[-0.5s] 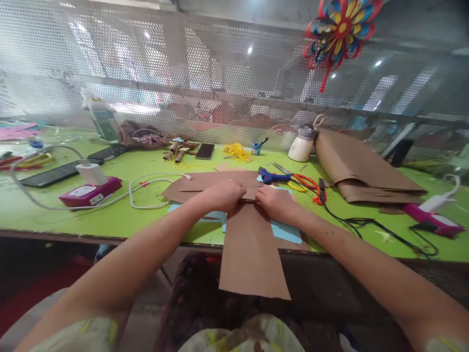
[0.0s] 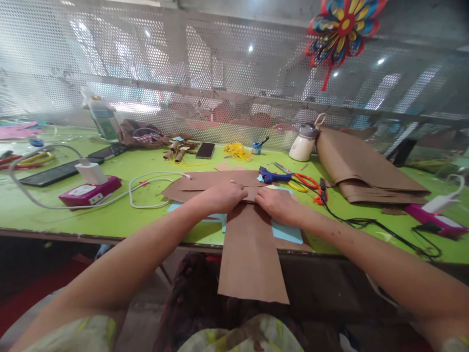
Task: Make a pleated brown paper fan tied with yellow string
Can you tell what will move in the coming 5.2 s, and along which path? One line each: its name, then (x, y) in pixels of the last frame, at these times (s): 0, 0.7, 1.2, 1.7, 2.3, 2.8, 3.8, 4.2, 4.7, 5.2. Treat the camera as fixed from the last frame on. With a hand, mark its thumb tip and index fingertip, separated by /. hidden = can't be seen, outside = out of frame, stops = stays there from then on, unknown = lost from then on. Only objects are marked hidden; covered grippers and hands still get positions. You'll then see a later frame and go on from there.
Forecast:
brown paper strip: (251, 245) (256, 245) (261, 251) (261, 253) (266, 250) (265, 248) (237, 225) (249, 246) (247, 240) (248, 241)
left hand: (239, 201)/(239, 201) (248, 189)/(241, 200) (250, 199)/(245, 207) (255, 198)/(253, 204) (251, 199)/(241, 207) (250, 196)/(238, 204) unknown
right hand: (262, 203)/(262, 205) (259, 196)/(259, 200) (262, 198)/(255, 196) (259, 193)/(259, 200) (264, 191)/(268, 199) (270, 185)/(268, 195) (259, 200)/(259, 203) (253, 201)/(252, 202) (253, 198)/(251, 199) (249, 199)/(250, 202)

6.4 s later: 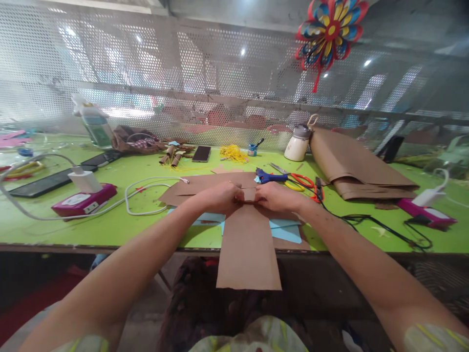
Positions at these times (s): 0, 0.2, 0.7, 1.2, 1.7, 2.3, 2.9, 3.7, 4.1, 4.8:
brown paper strip: (248, 242) (247, 244) (247, 242) (249, 246) (248, 244) (239, 244) (246, 247) (256, 232) (266, 232) (260, 234)
left hand: (238, 204)/(241, 208) (241, 203)/(239, 205) (241, 203)/(240, 206) (244, 203)/(240, 204) (235, 203)/(235, 203) (245, 195)/(238, 203) (246, 198)/(246, 202) (248, 190)/(248, 196) (249, 190)/(247, 197) (252, 189)/(254, 194)
right hand: (259, 201)/(256, 206) (257, 202)/(258, 207) (262, 206)/(261, 207) (254, 204)/(257, 203) (259, 203)/(260, 205) (254, 198)/(255, 203) (249, 195)/(246, 197) (258, 188)/(254, 188) stops

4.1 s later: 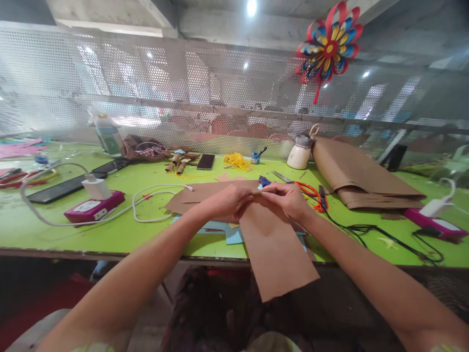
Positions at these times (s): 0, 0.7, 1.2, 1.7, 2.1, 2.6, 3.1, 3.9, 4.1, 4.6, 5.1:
brown paper strip: (272, 241) (266, 243) (271, 234) (272, 233) (280, 264) (282, 234) (250, 249) (251, 249) (254, 245) (257, 238) (253, 251)
left hand: (254, 198)/(253, 205) (257, 198)/(260, 202) (253, 193)/(255, 201) (252, 188)/(243, 200) (263, 203)/(258, 214) (249, 184)/(252, 192) (250, 209)/(249, 209) (253, 210)/(253, 210) (248, 209)/(249, 209) (247, 212)/(247, 213) (252, 201)/(246, 211)
right hand: (264, 195)/(260, 193) (263, 196)/(258, 196) (269, 187)/(263, 186) (277, 179)/(265, 181) (276, 209)/(265, 200) (260, 203)/(256, 206) (254, 208)/(253, 209) (259, 210)/(257, 212) (262, 211)/(264, 214) (270, 213)/(268, 215) (267, 208)/(266, 211)

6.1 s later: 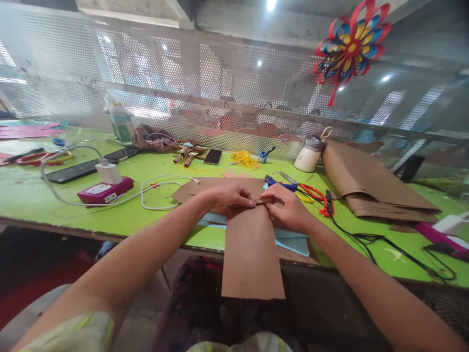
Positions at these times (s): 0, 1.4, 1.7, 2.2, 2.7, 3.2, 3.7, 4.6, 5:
brown paper strip: (251, 248) (265, 246) (268, 242) (268, 240) (273, 244) (280, 238) (286, 232) (309, 259) (279, 255)
left hand: (258, 207)/(255, 210) (262, 203)/(260, 206) (259, 204)/(250, 208) (262, 201)/(257, 207) (265, 201)/(264, 203) (262, 200)/(258, 203) (260, 199)/(255, 207) (266, 204)/(259, 212) (266, 208)/(265, 216)
right hand: (268, 206)/(261, 199) (267, 197)/(267, 201) (271, 193)/(272, 200) (270, 193)/(273, 198) (269, 195)/(271, 198) (274, 189)/(271, 193) (280, 186)/(275, 190) (287, 196)/(272, 194) (275, 200)/(271, 201)

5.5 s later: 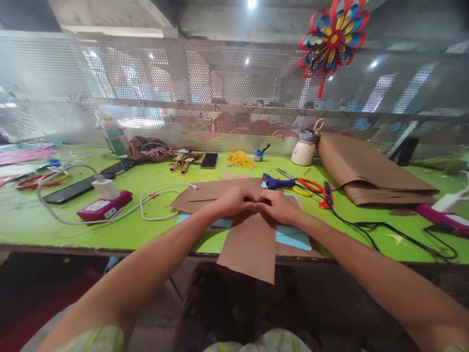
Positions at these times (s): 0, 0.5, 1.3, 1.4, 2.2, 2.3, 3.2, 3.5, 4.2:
brown paper strip: (251, 243) (251, 244) (253, 242) (252, 243) (255, 244) (254, 246) (247, 245) (258, 245) (265, 241)
left hand: (258, 205)/(257, 206) (252, 210)/(257, 209) (252, 208)/(251, 210) (251, 208)/(252, 210) (252, 212)/(249, 213) (251, 211)/(249, 212) (257, 206)/(255, 211) (260, 204)/(259, 210) (258, 206)/(260, 209)
right hand: (256, 204)/(257, 206) (264, 210)/(262, 212) (267, 209)/(268, 215) (268, 210)/(268, 215) unknown

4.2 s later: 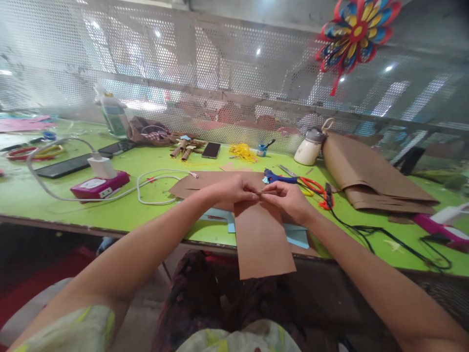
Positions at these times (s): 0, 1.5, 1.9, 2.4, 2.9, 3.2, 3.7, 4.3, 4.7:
brown paper strip: (262, 235) (265, 226) (275, 230) (272, 225) (279, 228) (276, 225) (272, 228) (270, 259) (255, 233)
left hand: (258, 199)/(260, 203) (261, 195)/(265, 196) (262, 197)/(263, 201) (258, 191)/(246, 202) (259, 193)/(253, 205) (258, 195)/(255, 201) (264, 192)/(262, 198) (270, 203)/(263, 211) (259, 179)/(259, 190)
right hand: (264, 197)/(263, 195) (271, 190)/(270, 192) (273, 189)/(273, 192) (277, 185)/(278, 187) (278, 184)/(277, 186) (274, 187)/(273, 189) (275, 182)/(271, 186) (278, 204)/(272, 201) (265, 197)/(261, 199)

